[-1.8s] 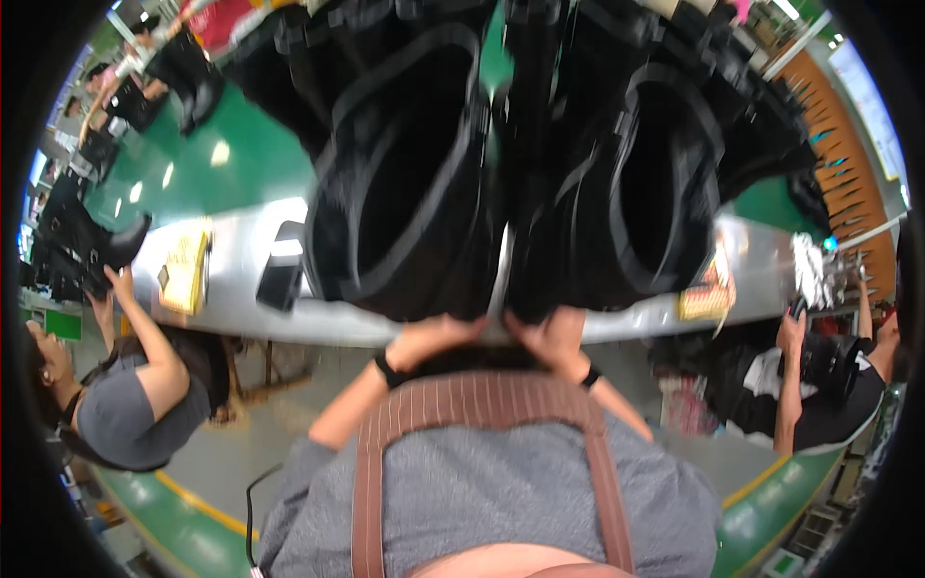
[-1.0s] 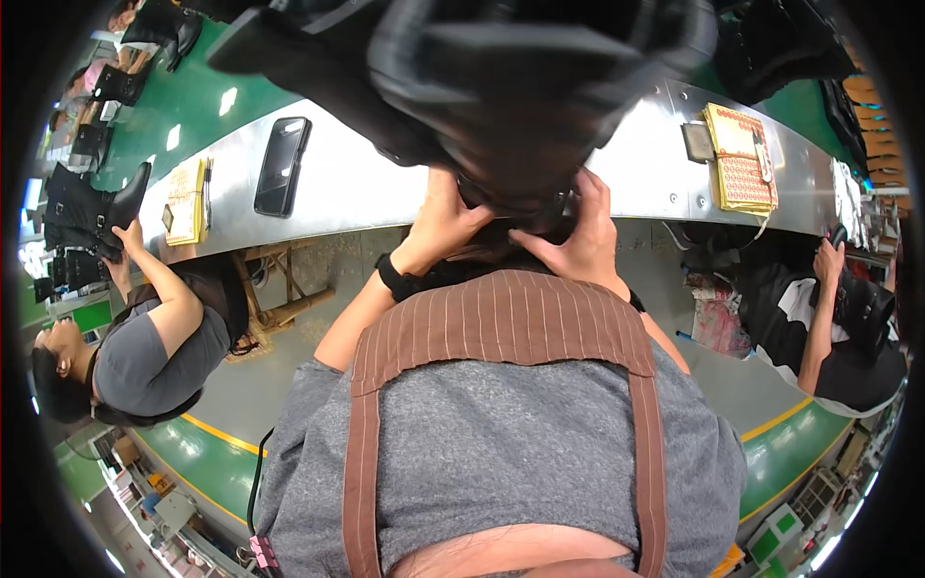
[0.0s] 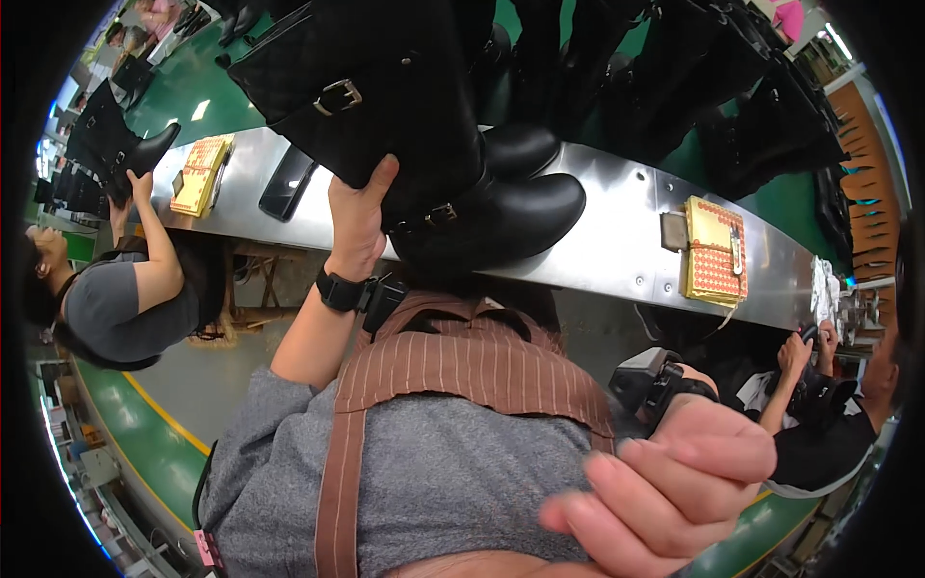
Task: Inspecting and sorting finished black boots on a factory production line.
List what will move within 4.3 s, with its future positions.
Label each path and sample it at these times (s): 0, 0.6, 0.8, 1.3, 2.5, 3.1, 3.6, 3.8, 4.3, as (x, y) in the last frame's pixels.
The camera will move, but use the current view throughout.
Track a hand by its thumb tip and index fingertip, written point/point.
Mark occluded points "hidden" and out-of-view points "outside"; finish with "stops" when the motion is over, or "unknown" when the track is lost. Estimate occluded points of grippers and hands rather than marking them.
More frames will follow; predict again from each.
tall black buckled boot: (509, 149) (506, 138) (567, 186) (714, 90) (572, 263) (582, 263) (657, 223) (624, 195) (592, 147)
tall black buckled boot: (405, 144) (379, 133) (454, 111) (590, 123) (475, 327) (501, 287) (566, 193) (526, 175) (477, 137)
left hand: (397, 158)/(383, 136) (369, 152)/(359, 126) (437, 181)/(431, 137) (534, 168)/(518, 100) (502, 329)/(481, 226) (512, 298)/(447, 169) (502, 304)/(477, 203) (506, 309)/(483, 208) (509, 314)/(503, 218)
right hand: (554, 464)/(577, 466) (625, 263)/(610, 287) (583, 269)/(635, 161) (592, 256)/(626, 170) (544, 306)/(599, 267) (550, 309)/(616, 261) (584, 315)/(628, 272) (665, 213)/(779, 68) (687, 119)/(713, 47)

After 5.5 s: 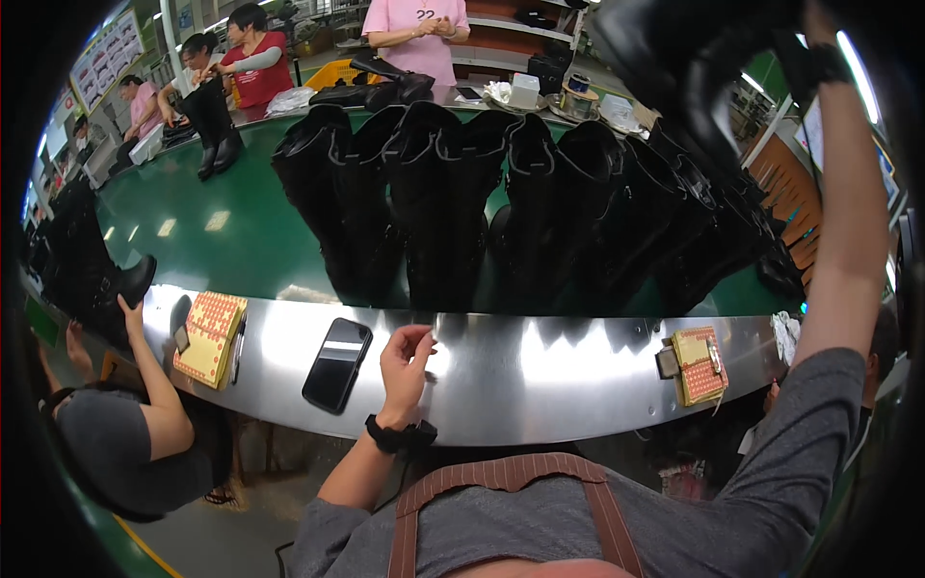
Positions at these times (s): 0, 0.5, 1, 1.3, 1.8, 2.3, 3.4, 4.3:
tall black buckled boot: hidden (553, 125) (534, 118) (545, 110) (554, 91) stops
tall black buckled boot: hidden (525, 126) (517, 114) (523, 109) (516, 85) stops
tall black quilted boot: (419, 210) (419, 210) (419, 210) (419, 210) (419, 210) (419, 210) (483, 329) (377, 333)
tall black quilted boot: (468, 210) (468, 210) (468, 210) (468, 210) (468, 210) (468, 210) (522, 315) (667, 348)
left hand: (430, 337)/(430, 330) (401, 341)/(400, 336) (391, 344)/(391, 341) (390, 342)/(390, 339) (396, 338)/(396, 334) (403, 328)/(403, 320) (542, 439)/(508, 384) (457, 406)/(441, 391)

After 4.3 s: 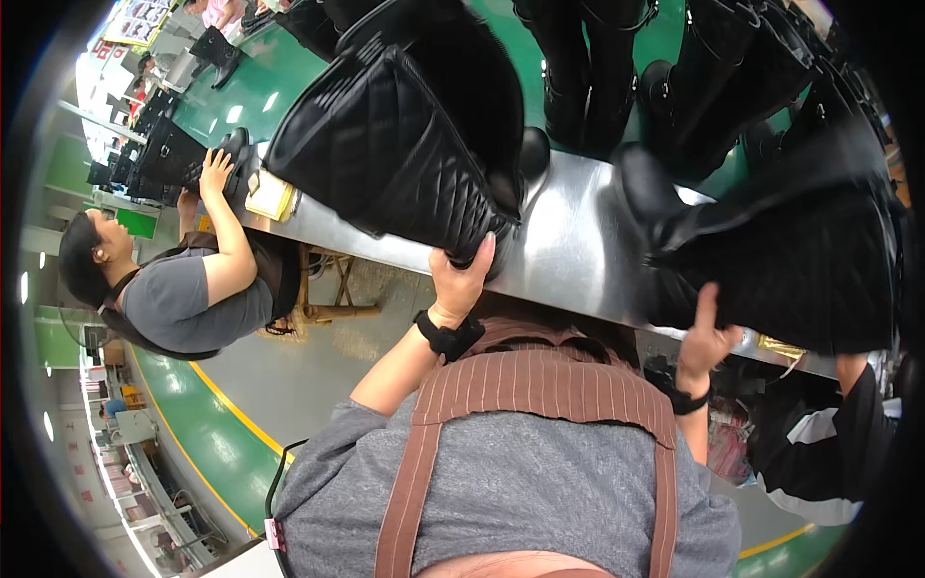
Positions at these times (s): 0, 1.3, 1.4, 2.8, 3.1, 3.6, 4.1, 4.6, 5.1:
tall black quilted boot: (419, 152) (488, 127) (491, 128) (495, 140) (455, 136) (455, 136) (455, 136) (455, 136) (493, 138)
tall black quilted boot: (759, 253) (777, 268) (777, 268) (777, 268) (777, 268) (784, 266) (807, 266) (751, 248) (747, 250)
left hand: (495, 243)/(481, 222) (523, 246)/(499, 201) (523, 246)/(498, 202) (511, 260)/(468, 228) (561, 254)/(562, 254) (671, 276)/(657, 278) (793, 237)/(789, 274) (460, 271)/(451, 248) (523, 255)/(512, 201)
right hand: (707, 285)/(714, 272) (541, 222)/(547, 212) (541, 223)/(547, 213) (659, 364)/(667, 365) (673, 322)/(705, 295) (675, 301)/(699, 286) (657, 310)/(680, 288) (665, 309)/(680, 273) (663, 309)/(679, 270)

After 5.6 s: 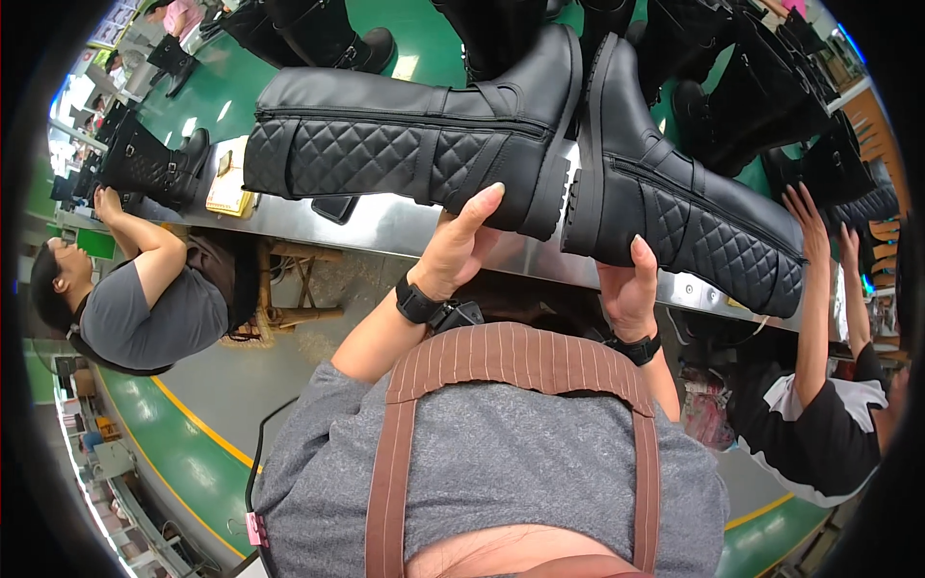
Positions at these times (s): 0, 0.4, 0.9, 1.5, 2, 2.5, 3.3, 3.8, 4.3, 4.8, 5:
tall black quilted boot: (419, 144) (449, 151) (386, 167) (598, 233) (527, 112) (525, 119) (546, 45) (543, 93) (614, 170) (612, 20) (608, 13)
tall black quilted boot: (672, 202) (682, 207) (734, 244) (755, 259) (669, 125) (656, 125) (678, 83) (638, 112) (695, 241) (593, 136) (583, 132)
left hand: (494, 192)/(513, 170) (493, 198)/(523, 189) (524, 231)/(522, 197) (497, 170)/(542, 184) (455, 164)/(517, 153) (463, 168)/(509, 153) (474, 179)/(514, 168) (496, 185)/(537, 172) (513, 195)/(556, 208) (556, 145)/(537, 111) (559, 148)/(545, 113)
right hand: (639, 241)/(610, 213) (634, 243)/(602, 217) (589, 247)/(591, 220) (635, 249)/(607, 227) (691, 229)/(654, 201) (684, 226)/(645, 194) (671, 241)/(637, 205) (607, 242)/(654, 193) (673, 210)/(681, 167) (679, 181)/(762, 106) (686, 176)/(716, 69)

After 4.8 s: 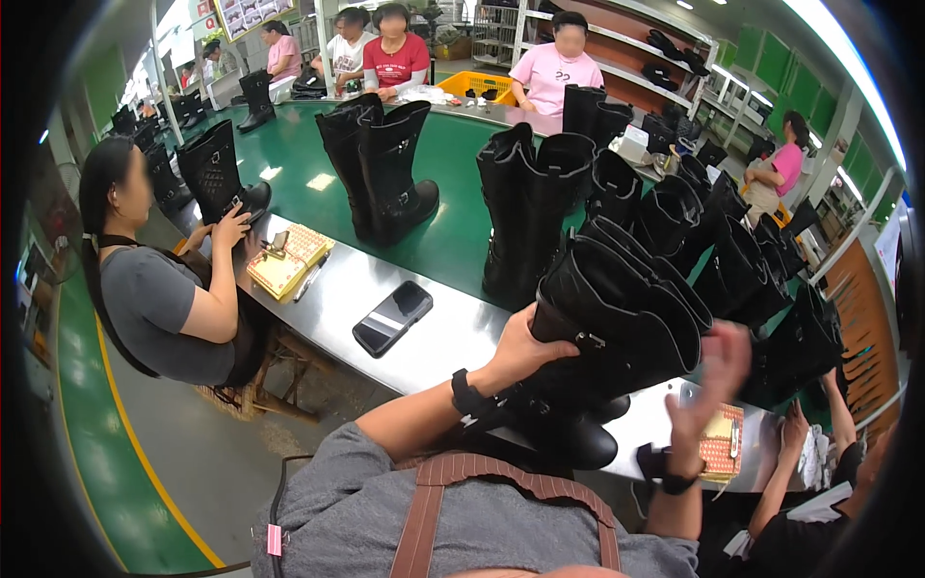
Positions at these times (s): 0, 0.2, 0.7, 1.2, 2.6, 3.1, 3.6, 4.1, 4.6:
tall black quilted boot: (643, 275) (642, 271) (638, 271) (641, 274) (644, 284) (638, 312) (561, 206) (506, 144) (506, 134)
tall black quilted boot: (607, 354) (601, 352) (601, 355) (600, 360) (593, 356) (720, 237) (513, 58) (482, 139) (480, 126)
left hand: (574, 350)/(566, 320) (576, 353)/(572, 324) (577, 359)/(574, 325) (579, 364)/(575, 329) (454, 351)/(460, 353) (467, 303)/(472, 307) (483, 313)/(488, 317) (480, 321)/(484, 325) (477, 319)/(480, 324)
right hand: (658, 389)/(729, 331) (663, 389)/(698, 323) (654, 388)/(681, 336) (644, 405)/(675, 378) (650, 386)/(686, 375) (845, 98)/(831, 94) outside (503, 98)/(516, 96) (532, 81)/(536, 71)

